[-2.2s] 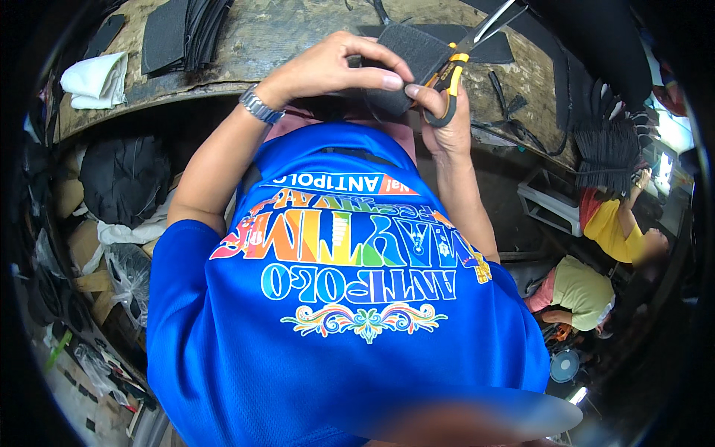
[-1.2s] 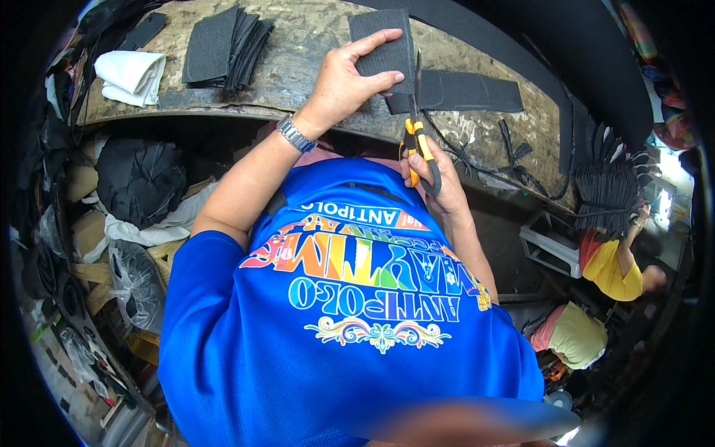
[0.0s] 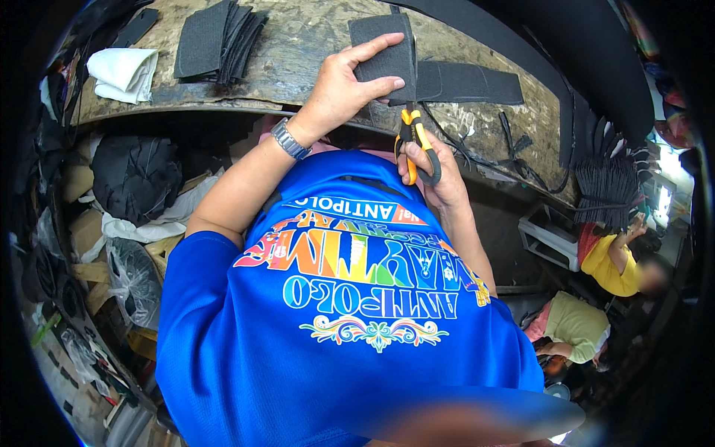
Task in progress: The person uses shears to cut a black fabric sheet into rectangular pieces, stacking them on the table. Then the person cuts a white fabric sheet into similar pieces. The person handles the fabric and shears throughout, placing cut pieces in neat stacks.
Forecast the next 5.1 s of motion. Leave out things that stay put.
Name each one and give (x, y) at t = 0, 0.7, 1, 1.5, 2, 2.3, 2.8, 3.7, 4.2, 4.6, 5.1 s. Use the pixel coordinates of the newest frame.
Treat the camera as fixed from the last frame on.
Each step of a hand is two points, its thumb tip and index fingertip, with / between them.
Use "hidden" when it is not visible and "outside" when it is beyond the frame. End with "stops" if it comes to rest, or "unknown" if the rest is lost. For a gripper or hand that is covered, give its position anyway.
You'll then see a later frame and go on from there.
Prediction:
yellow-and-black shears: (411, 116) (418, 114) (422, 115) (421, 121) (410, 109) (412, 111) (425, 110) (435, 157) (440, 155) (421, 158) (418, 147)
black fabric rectangle: (383, 56) (391, 78) (396, 81) (397, 83) (198, 24) (207, 37) (202, 44) stops
black fabric strip: (458, 83) (458, 83) (458, 83) (458, 83) (458, 83) (458, 83) (458, 83) (458, 89) (431, 46) (409, 71) (397, 84)
left hand: (399, 85)/(403, 41) (402, 106)/(412, 61) (405, 113)/(417, 65) (402, 108)/(414, 71) (196, 17)/outside (204, 24)/(202, 5) (380, 71)/(388, 52) (398, 84)/(398, 55) (389, 64)/(397, 32) (362, 101)/(379, 84) (356, 110)/(378, 91)
right hand: (405, 143)/(401, 142) (412, 140)/(399, 139) (414, 139)/(400, 138) (402, 140)/(400, 142) (399, 135)/(396, 137) (400, 138)/(398, 139) (410, 136)/(408, 138) (429, 180)/(428, 180) (434, 177)/(427, 179) (427, 182)/(421, 182) (425, 174)/(417, 170)

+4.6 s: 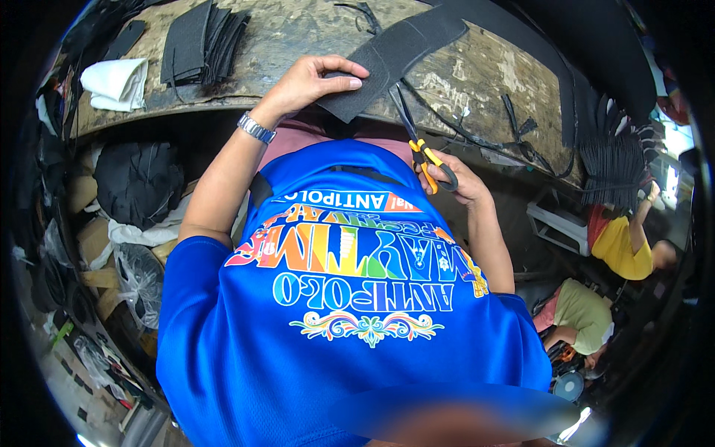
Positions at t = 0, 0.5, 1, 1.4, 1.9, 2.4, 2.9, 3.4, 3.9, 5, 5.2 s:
yellow-and-black shears: (417, 143) (412, 132) (409, 128) (407, 128) (411, 130) (409, 132) (404, 122) (456, 73) (452, 70) (399, 91) (397, 91)
black fabric strip: (393, 54) (381, 67) (383, 72) (385, 75) (388, 77) (389, 79) (392, 80) (422, 64) stops
black fabric rectangle: hidden hidden hidden hidden hidden hidden hidden (389, 77) (369, 108) (366, 58) (363, 59)
left hand: (350, 88)/(366, 70) (345, 98)/(366, 77) (350, 100)/(374, 73) (350, 101)/(374, 78) (357, 105)/(380, 79) (355, 106)/(380, 80) (360, 111)/(383, 81) (378, 70)/(370, 33) (355, 113)/(375, 92) (369, 71)/(382, 33) (367, 73)/(378, 34)
right hand: (423, 167)/(418, 168) (420, 159)/(413, 155) (413, 155)/(408, 152) (412, 153)/(410, 155) (417, 157)/(410, 154) (410, 163)/(414, 161) (405, 150)/(410, 149) (413, 104)/(426, 88) (412, 100)/(424, 88) (388, 113)/(378, 118) (387, 113)/(381, 121)

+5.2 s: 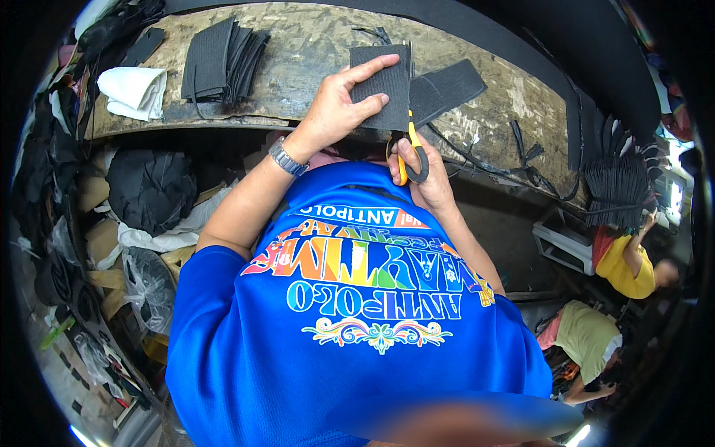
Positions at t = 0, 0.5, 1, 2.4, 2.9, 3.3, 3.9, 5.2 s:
yellow-and-black shears: (410, 118) (406, 115) (411, 111) (427, 153) (421, 151) (414, 141) (411, 117) (406, 123)
black fabric strip: (440, 92) (440, 92) (440, 92) (390, 108) (375, 109) (375, 111) (401, 100) (401, 100)
black fabric rectangle: (380, 87) (356, 76) (209, 59) stops
black fabric rectangle: hidden hidden hidden hidden hidden hidden (374, 66) (360, 55)
left hand: (382, 100)/(394, 62) (354, 76)/(364, 45) (213, 50)/(211, 25) (370, 106)/(394, 97) (361, 111)/(388, 99) (364, 113)/(387, 104) (385, 74)/(386, 48) (378, 73)/(370, 36)
right hand: (401, 140)/(394, 146) (399, 140)/(396, 145) (402, 137)/(401, 143) (433, 180)/(426, 177) (427, 177)/(425, 179) (419, 166)/(419, 166) (411, 144)/(400, 145) (401, 153)/(401, 154)

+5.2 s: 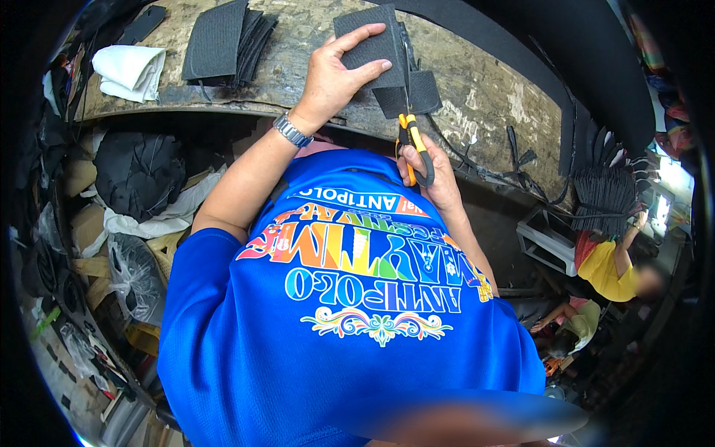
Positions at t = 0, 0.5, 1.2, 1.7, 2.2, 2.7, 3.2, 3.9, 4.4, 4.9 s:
yellow-and-black shears: (408, 118) (409, 120) (411, 122) (416, 117) (427, 116) (413, 113) (435, 127) (474, 108) (476, 97) (476, 97)
black fabric strip: (408, 95) (408, 95) (408, 95) (408, 95) (408, 95) (408, 95) (408, 95) (423, 79) (381, 70) (389, 93)
black fabric rectangle: (371, 48) (373, 49) (376, 51) (387, 67) (396, 87) (217, 29) (223, 38) stops
left hand: (386, 68)/(382, 31) (389, 69)/(385, 31) (391, 71)/(387, 33) (399, 89)/(400, 50) (408, 109)/(413, 73) (216, 21)/outside (348, 57)/(352, 29) (400, 91)/(403, 77) (392, 90)/(393, 81) (371, 76)/(347, 31)
right hand: (402, 147)/(400, 148) (402, 148)/(401, 148) (401, 150)/(401, 151) (407, 144)/(404, 146) (414, 136)/(408, 141) (405, 138)/(402, 142) (422, 145)/(419, 150) (473, 130)/(488, 129) (411, 99)/(409, 96) (405, 103)/(400, 89)

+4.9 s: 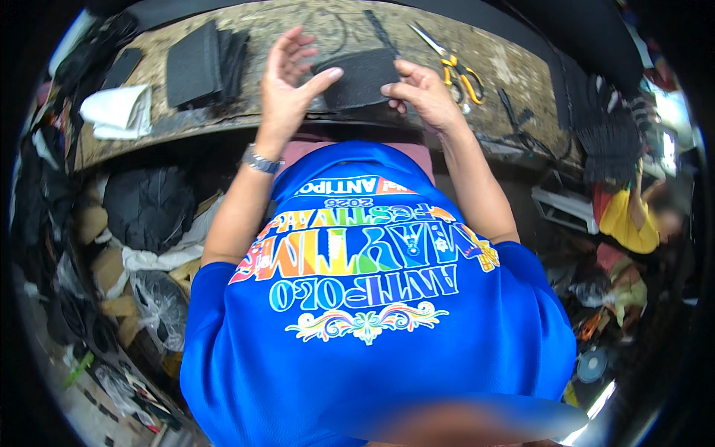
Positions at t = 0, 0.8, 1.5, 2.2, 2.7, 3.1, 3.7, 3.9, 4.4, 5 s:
yellow-and-black shears: (450, 64) (444, 63) (449, 59) (434, 120) (441, 132) (440, 130) (436, 128) (435, 127) (438, 125) (459, 94)
black fabric strip: (360, 79) (386, 78) (390, 78) (423, 79) (421, 85) (419, 85) (416, 84) (415, 84) (415, 91) (403, 89)
left hand: (339, 68)/(306, 32) (381, 76)/(383, 62) (364, 72)/(370, 62) (400, 80)/(401, 61) (423, 101)/(425, 71) (420, 100)/(421, 64) (420, 101)/(421, 67) (418, 100)/(421, 64) (417, 108)/(421, 71) (404, 92)/(397, 54)
right hand: (382, 87)/(375, 75) (447, 91)/(461, 82) (443, 83)/(448, 79) (418, 141)/(409, 150) (429, 160)/(426, 160) (427, 157)/(428, 160) (421, 156)/(425, 159) (420, 155)/(423, 158) (420, 146)/(421, 152) (448, 114)/(460, 121)

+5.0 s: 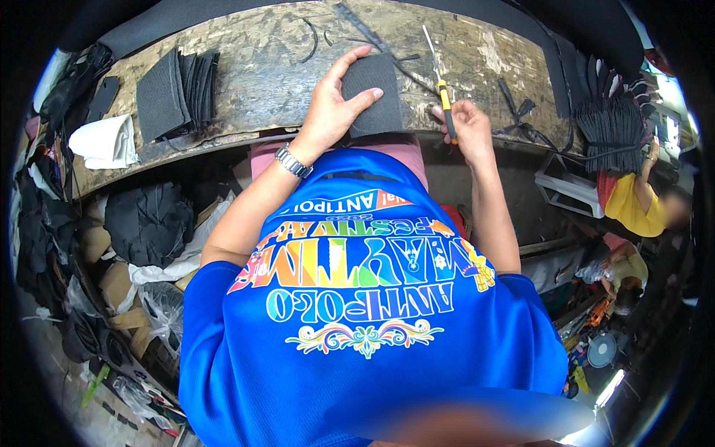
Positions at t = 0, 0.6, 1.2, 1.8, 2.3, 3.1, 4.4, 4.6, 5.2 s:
yellow-and-black shears: (442, 87) (445, 68) (444, 54) stops
black fabric strip: (372, 95) (156, 84) (176, 94) (188, 95) hidden hidden hidden hidden hidden
stack of black fabric rectangles: (177, 95) (177, 95) (187, 93) (198, 92) (226, 86) (291, 72) (310, 60) (309, 56) (317, 54)
left hand: (380, 92)/(369, 50) (158, 68)/(140, 41) (176, 90)/(172, 84) (190, 88)/(186, 88) (233, 94)/(200, 39) (269, 81)/(226, 40) (310, 99)/(258, 21) (316, 95)/(251, 16) (320, 97)/(263, 16)
right hand: (433, 108)/(447, 114) (453, 94)/(467, 89) (457, 69)/(477, 55) (283, 90)/(281, 50) (336, 90)/(357, 24) (310, 102)/(290, 20) (336, 34)/outside (347, 28)/outside (303, 6)/outside

